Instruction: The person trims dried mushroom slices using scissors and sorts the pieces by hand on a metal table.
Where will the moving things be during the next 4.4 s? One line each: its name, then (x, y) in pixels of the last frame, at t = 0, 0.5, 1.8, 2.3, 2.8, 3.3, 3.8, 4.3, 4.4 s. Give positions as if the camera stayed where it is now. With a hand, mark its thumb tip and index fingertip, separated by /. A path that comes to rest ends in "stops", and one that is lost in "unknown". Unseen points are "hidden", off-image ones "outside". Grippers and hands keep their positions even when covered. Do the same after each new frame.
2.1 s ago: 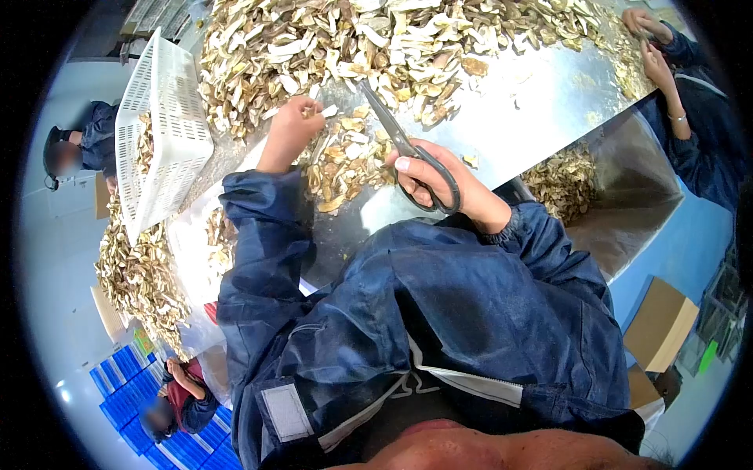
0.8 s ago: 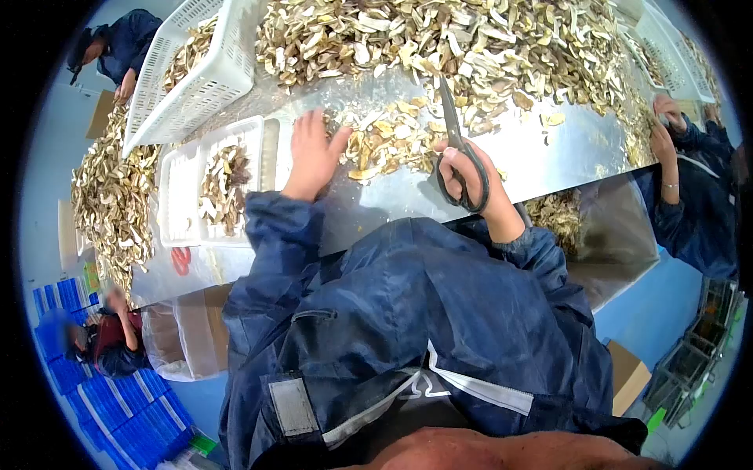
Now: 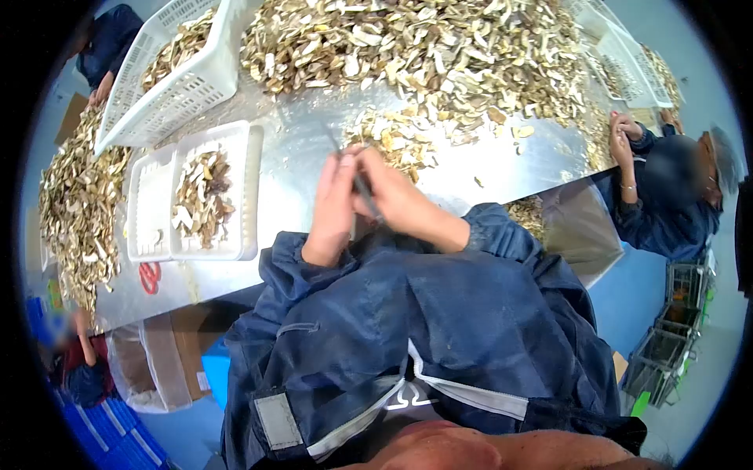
black-handled scissors: (361, 186) (291, 146) (284, 150) (287, 151) (284, 148) (287, 146) (293, 166) stops
small heap of mushroom trimmings: (391, 137) (376, 153) (358, 162) (362, 163) (362, 163) (359, 163) (361, 162) (374, 163) (377, 162)
left hand: (341, 156)/(360, 152) (295, 129)/(290, 146) (286, 148)/(274, 141) (287, 147)/(276, 139) (290, 149)/(271, 132) (287, 151)/(274, 136) (317, 156)/(290, 130) (379, 157)/(356, 126) (379, 158)/(358, 130)
right hand: (347, 195)/(355, 165) (380, 128)/(388, 109) (359, 180)/(360, 148) (364, 174)/(365, 144) (367, 175)/(368, 145) (369, 174)/(371, 144) (374, 174)/(377, 143) (389, 164)/(384, 145) (392, 163)/(388, 143)

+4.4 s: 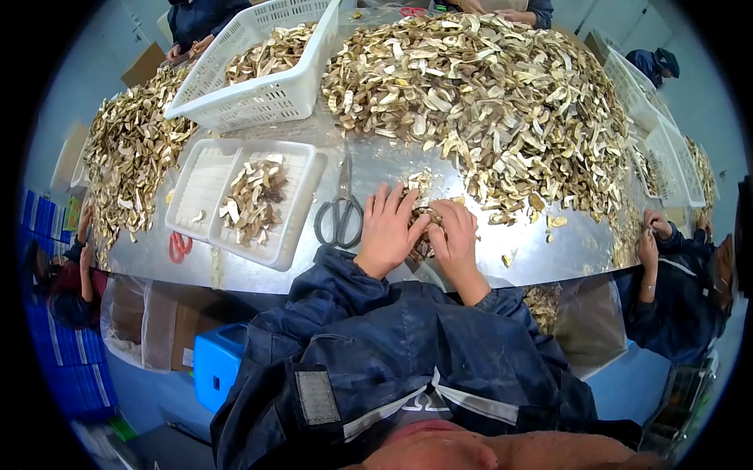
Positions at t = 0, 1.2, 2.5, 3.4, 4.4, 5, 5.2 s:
small heap of mushroom trimmings: (421, 221) (430, 231) (430, 231) (430, 231) (421, 233) (452, 236) (482, 243)
left hand: (424, 218)/(412, 188) (514, 229)/(535, 220) (457, 163)/(484, 161) (449, 160)/(471, 137) (411, 277)/(406, 222) (461, 259)/(465, 214) (489, 264)/(499, 221)
right hand: (434, 226)/(436, 208) (557, 220)/(571, 208) (506, 142)/(516, 119) (509, 243)/(516, 218) (435, 267)/(443, 217) (459, 251)/(463, 219) (489, 255)/(496, 225)

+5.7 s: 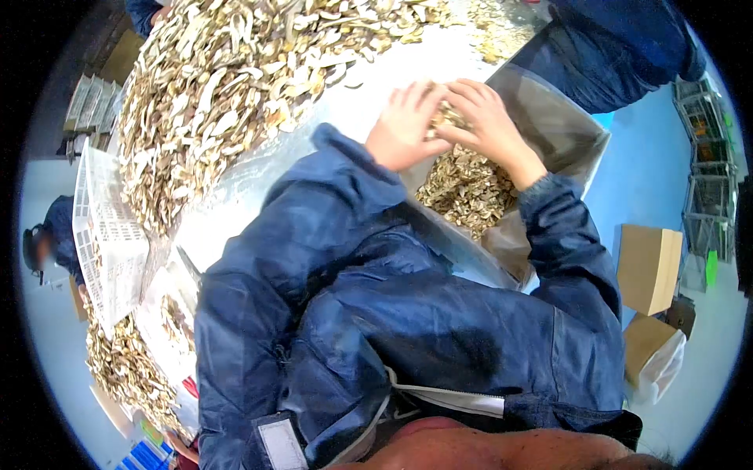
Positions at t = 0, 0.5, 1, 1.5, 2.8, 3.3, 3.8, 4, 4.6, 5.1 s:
handful of small dried mushroom pieces: hidden hidden hidden hidden (233, 234) (230, 219) (238, 221) (247, 224) (250, 226) (242, 227)
left hand: (447, 140)/(446, 88) (372, 267)/(381, 217) (277, 228)/(258, 202) (218, 220)/(234, 212) (223, 228)/(227, 224) (228, 223)/(235, 217) (241, 223)/(251, 225) (245, 226)/(257, 229) (245, 226)/(256, 230) (234, 226)/(244, 235)
right hand: (443, 128)/(445, 92) (384, 94)/(383, 75) (337, 68)/(337, 61) (244, 213)/(247, 214) (324, 91)/(342, 85) (231, 219)/(239, 216) (232, 219)/(238, 219) (240, 224)/(248, 225) (243, 217)/(247, 222) (239, 214)/(244, 220)

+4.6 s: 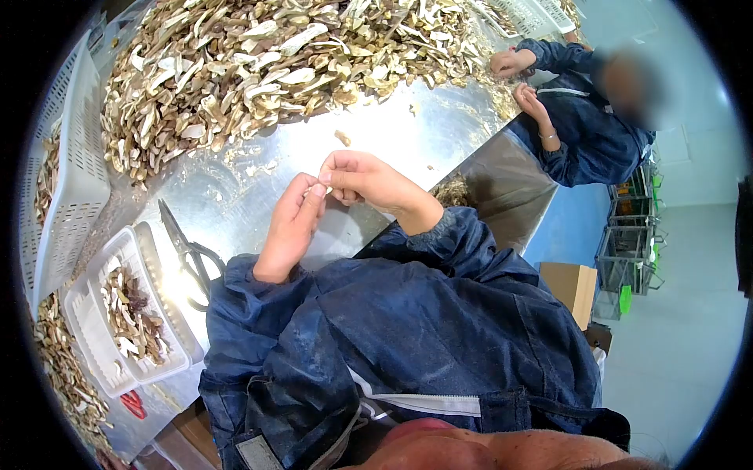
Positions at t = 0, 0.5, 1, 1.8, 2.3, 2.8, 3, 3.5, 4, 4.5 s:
handful of small dried mushroom pieces: (325, 189) (320, 186) (309, 181) (305, 202) stops
yellow dried mushroom slice: hidden hidden hidden (342, 102) (333, 116) (310, 163) (303, 170) stops
left hand: (321, 187)/(326, 196) (311, 183)/(320, 196) (302, 178)/(311, 184) (290, 178)/(314, 183) (285, 177)/(307, 181) (294, 174)/(308, 162) (299, 176)/(305, 163) (312, 181)/(312, 161) (315, 182)/(315, 163) (296, 175)/(312, 165)
right hand: (324, 176)/(321, 183) (322, 171)/(321, 180) (325, 155)/(323, 161) (390, 114)/(391, 108) (341, 125)/(348, 120) (330, 161)/(326, 170) (320, 168)/(318, 172) (318, 179)/(321, 171) (321, 178)/(320, 177) (332, 155)/(329, 147)

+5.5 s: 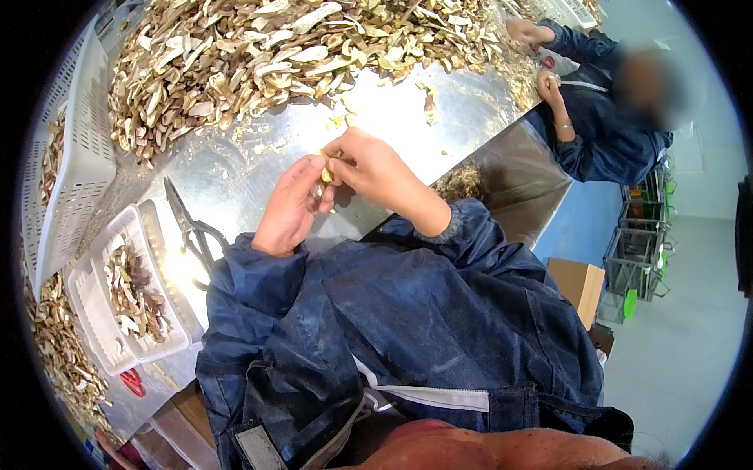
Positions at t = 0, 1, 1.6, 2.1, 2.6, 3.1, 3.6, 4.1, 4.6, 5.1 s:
handful of small dried mushroom pieces: (319, 188) (321, 187) (307, 171) (295, 180) (295, 179) (306, 179) (302, 180) (298, 179) (294, 178) (288, 177)
yellow dried mushroom slice: (326, 169) (324, 163) (307, 161) (293, 175) hidden hidden hidden hidden hidden hidden
pale yellow mushroom piece: hidden hidden hidden hidden hidden hidden (333, 126) (338, 128) (311, 147) (295, 163)
left hand: (317, 157)/(334, 166) (317, 157)/(336, 165) (291, 150)/(319, 151) (288, 155)/(299, 153) (295, 158)/(302, 150) (301, 156)/(319, 153) (298, 158)/(311, 154) (292, 156)/(307, 153) (290, 152)/(299, 148) (275, 156)/(284, 152)
right hand: (330, 166)/(329, 158) (328, 159)/(331, 151) (373, 123)/(377, 114) (356, 131)/(363, 125) (350, 136)/(357, 129) (344, 111)/(350, 102) (355, 121)/(363, 110) (352, 128)/(363, 125) (319, 159)/(310, 156) (331, 104)/(338, 99)

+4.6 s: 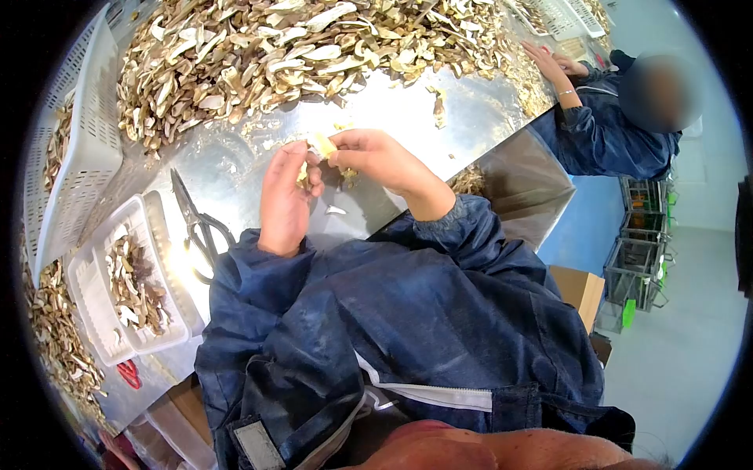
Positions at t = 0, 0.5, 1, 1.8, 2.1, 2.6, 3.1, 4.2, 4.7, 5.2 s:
pale yellow mushroom piece: (321, 145) (305, 160) (300, 144) hidden hidden hidden hidden hidden hidden hidden
left hand: (300, 149)/(310, 145) (285, 152)/(294, 148) (267, 148)/(293, 140) (303, 150)/(315, 145) (295, 150)/(308, 144) (293, 151)/(305, 143) (307, 150)/(317, 142) (318, 155)/(321, 143) (330, 163)/(329, 159) (287, 150)/(313, 147)
right hand: (330, 157)/(320, 154) (342, 104)/(350, 99) (346, 129)/(355, 122) (361, 111)/(366, 98) (333, 112)/(335, 98) (353, 121)/(357, 112) (337, 137)/(330, 139) (339, 138)/(336, 140) (333, 149)/(329, 153) (349, 97)/(349, 89)

